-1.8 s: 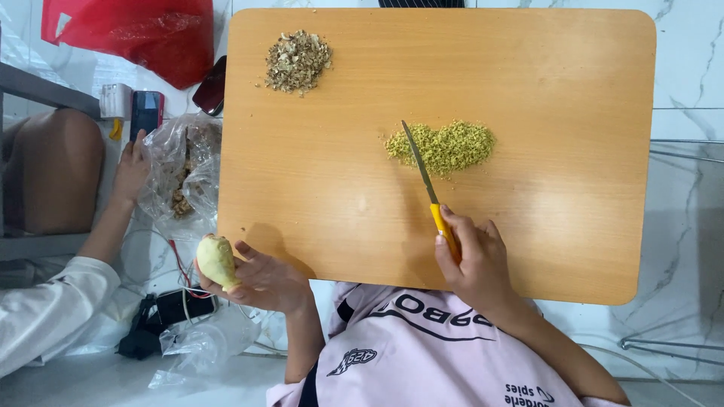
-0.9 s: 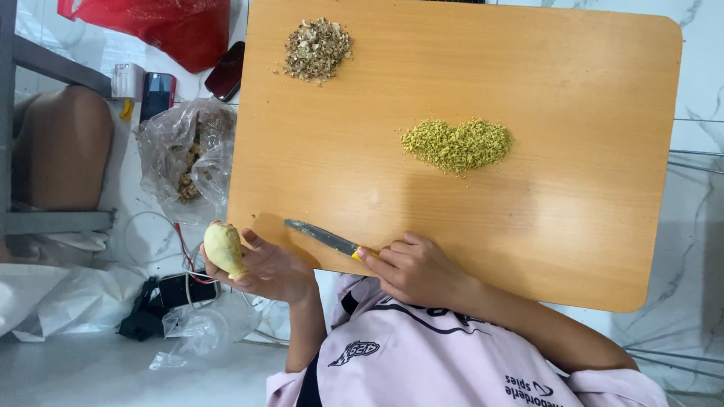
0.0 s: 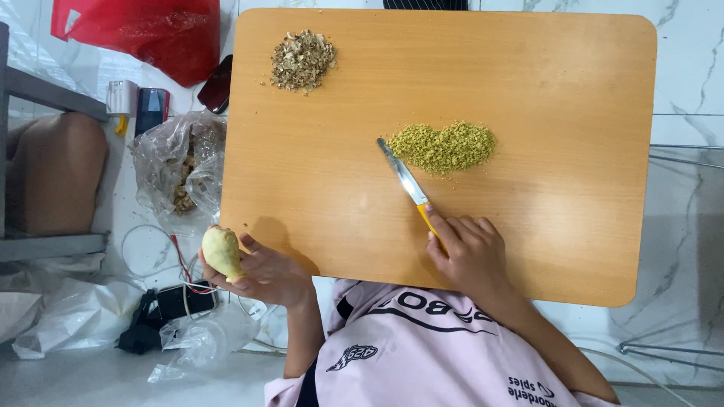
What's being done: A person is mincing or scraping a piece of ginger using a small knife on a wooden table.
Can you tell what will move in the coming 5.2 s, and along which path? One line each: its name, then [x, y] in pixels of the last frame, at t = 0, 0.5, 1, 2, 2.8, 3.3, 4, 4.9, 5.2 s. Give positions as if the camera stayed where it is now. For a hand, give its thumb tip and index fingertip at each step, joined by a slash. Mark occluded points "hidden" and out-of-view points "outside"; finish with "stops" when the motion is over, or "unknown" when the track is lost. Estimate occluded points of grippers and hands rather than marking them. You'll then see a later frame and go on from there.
small knife with yellow handle: [415, 192] [469, 192] [467, 183] [341, 255] [440, 186] [494, 178] [513, 171] [464, 77] [459, 86]
peeled piece of ginger: [222, 252] [220, 248] [197, 270] [177, 304] [189, 292] [188, 287] [187, 286] [192, 290] [194, 287]
left hand: [234, 284]/[204, 257] [231, 280]/[203, 250] [206, 314]/[198, 276] [191, 352]/[176, 298] [208, 343]/[181, 276] [207, 338]/[187, 271] [204, 338]/[187, 268] [207, 342]/[176, 283] [208, 340]/[178, 283]
right hand: [432, 233]/[426, 214] [502, 226]/[484, 204] [482, 224]/[477, 202] [377, 272]/[362, 262] [458, 227]/[455, 199] [516, 216]/[503, 196] [538, 209]/[528, 190] [494, 75]/[491, 68] [490, 81]/[485, 75]

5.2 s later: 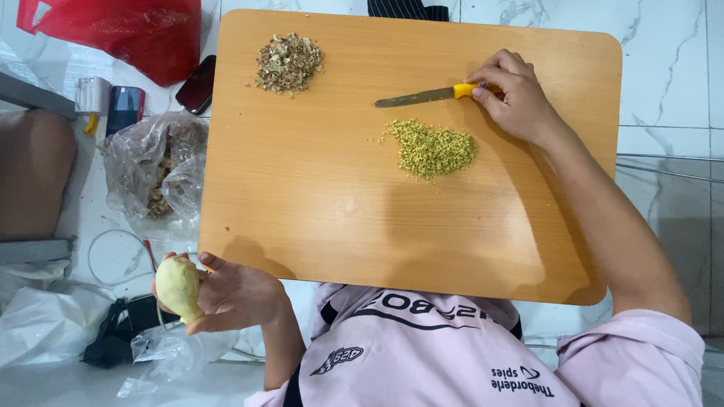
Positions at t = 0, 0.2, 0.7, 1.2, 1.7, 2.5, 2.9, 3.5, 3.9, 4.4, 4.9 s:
small knife with yellow handle: [443, 93] [441, 106] [471, 119] [458, 89] [419, 113] [445, 73] [466, 119] [500, 97] [504, 100] [497, 146] [478, 204]
peeled piece of ginger: [179, 286] [180, 284] [183, 283] [192, 277] [186, 286] [193, 282] [197, 278] [204, 277] [205, 278] [205, 274] [212, 266]
left hand: [194, 341]/[161, 283] [193, 340]/[163, 283] [192, 336]/[161, 283] [201, 328]/[178, 267] [198, 338]/[166, 281] [205, 334]/[173, 278] [207, 328]/[186, 265] [213, 325]/[184, 273] [215, 327]/[185, 274] [215, 324]/[184, 272] [214, 314]/[204, 268]
right hand: [472, 89]/[467, 84] [468, 99]/[462, 95] [499, 112]/[493, 106] [491, 85]/[482, 81] [445, 103]/[434, 98] [476, 65]/[464, 65] [493, 110]/[483, 108] [531, 95]/[520, 91] [535, 104]/[523, 95] [523, 157]/[517, 144] [510, 201]/[502, 196]

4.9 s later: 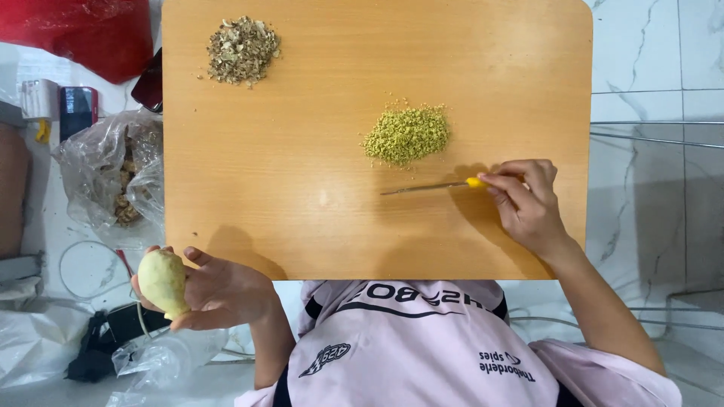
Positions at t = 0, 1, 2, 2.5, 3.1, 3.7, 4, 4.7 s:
small knife with yellow handle: [455, 184] [474, 157] [456, 151] [468, 148] [424, 187] [462, 156] [462, 157] [384, 240]
right hand: [487, 180]/[479, 175] [496, 174]/[492, 162] [488, 155]/[480, 150] [496, 158]/[490, 149] [454, 189]/[446, 186] [491, 174]/[488, 162] [487, 174]/[487, 156] [413, 243]/[405, 238]

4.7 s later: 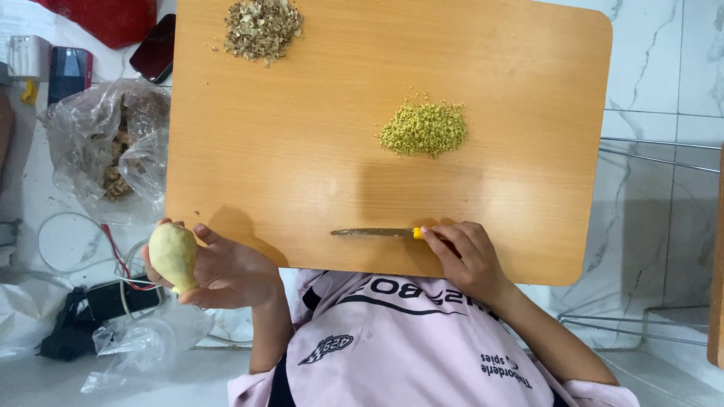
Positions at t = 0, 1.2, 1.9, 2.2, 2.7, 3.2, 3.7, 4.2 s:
small knife with yellow handle: [402, 233] [500, 155] [453, 187] [434, 199] [415, 217] [430, 207] [419, 206] [408, 200]
peeled piece of ginger: [173, 256] [232, 239] [377, 211] [369, 199] [369, 196] [360, 188] [342, 174] [349, 163]
left hand: [178, 301]/[155, 258] [277, 265]/[196, 243] [401, 240]/[369, 205] [393, 222]/[361, 201] [395, 217]/[362, 192] [382, 206]/[347, 183] [340, 175]/[329, 174] [344, 173]/[330, 182]
right hand: [431, 238]/[422, 232] [516, 177]/[512, 163] [475, 214]/[469, 200] [448, 231]/[450, 207] [436, 242]/[428, 219] [443, 239]/[440, 214] [434, 236]/[431, 211] [425, 227]/[417, 206]

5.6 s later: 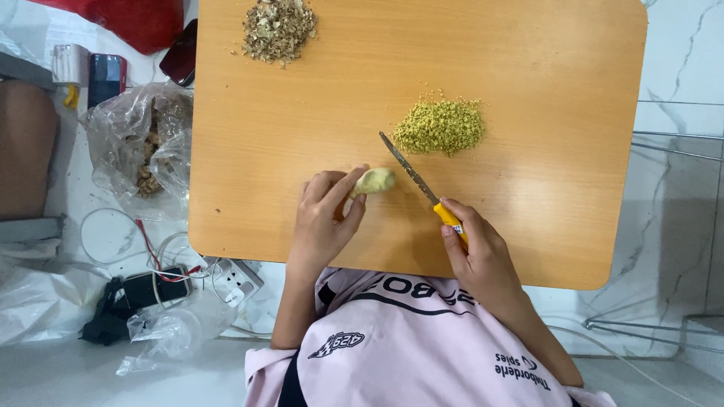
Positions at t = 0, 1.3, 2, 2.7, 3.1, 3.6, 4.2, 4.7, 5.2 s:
small knife with yellow handle: [430, 196] [419, 215] [420, 213] [411, 205] [420, 200] [415, 204] [414, 204] [464, 183] [449, 202]
peeled piece of ginger: [372, 181] [374, 184] [384, 180] [384, 183] [374, 195] [371, 196] [378, 196] [404, 190] [408, 188]
left hand: [361, 196]/[363, 167] [375, 194]/[366, 190] [385, 187]/[373, 190] [387, 191]/[377, 190] [362, 179]/[355, 180] [365, 207]/[365, 196] [390, 210]/[374, 199] [412, 211]/[399, 180] [421, 207]/[406, 173]
right hand: [444, 228]/[440, 201] [439, 241]/[439, 223] [457, 243]/[432, 223] [444, 233]/[420, 205] [448, 233]/[425, 204] [440, 236]/[419, 210] [440, 238]/[419, 211] [475, 227]/[473, 192] [466, 235]/[453, 206]

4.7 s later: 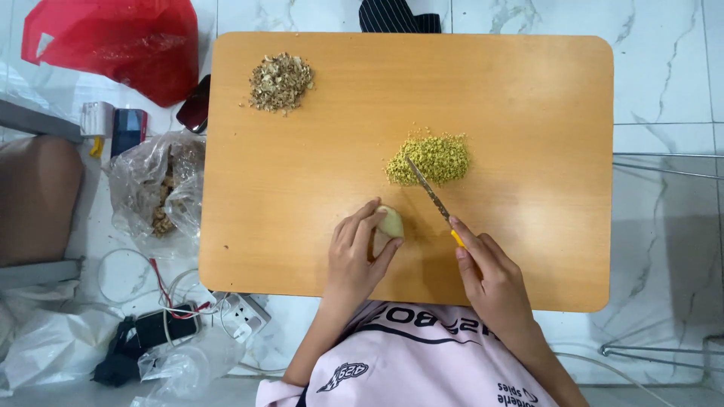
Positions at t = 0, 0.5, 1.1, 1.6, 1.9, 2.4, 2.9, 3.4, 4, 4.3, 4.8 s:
small knife with yellow handle: [443, 213] [432, 231] [425, 230] [427, 232] [429, 240] [426, 240] [401, 217] [428, 240] [401, 217] [409, 226] [413, 232]
right hand: [457, 254]/[452, 221] [449, 261]/[436, 234] [446, 260]/[428, 239] [451, 259]/[432, 238] [455, 265]/[437, 245] [453, 266]/[432, 246] [430, 242]/[406, 223] [454, 268]/[433, 248] [430, 243]/[407, 223] [435, 250]/[413, 231] [440, 255]/[419, 237]

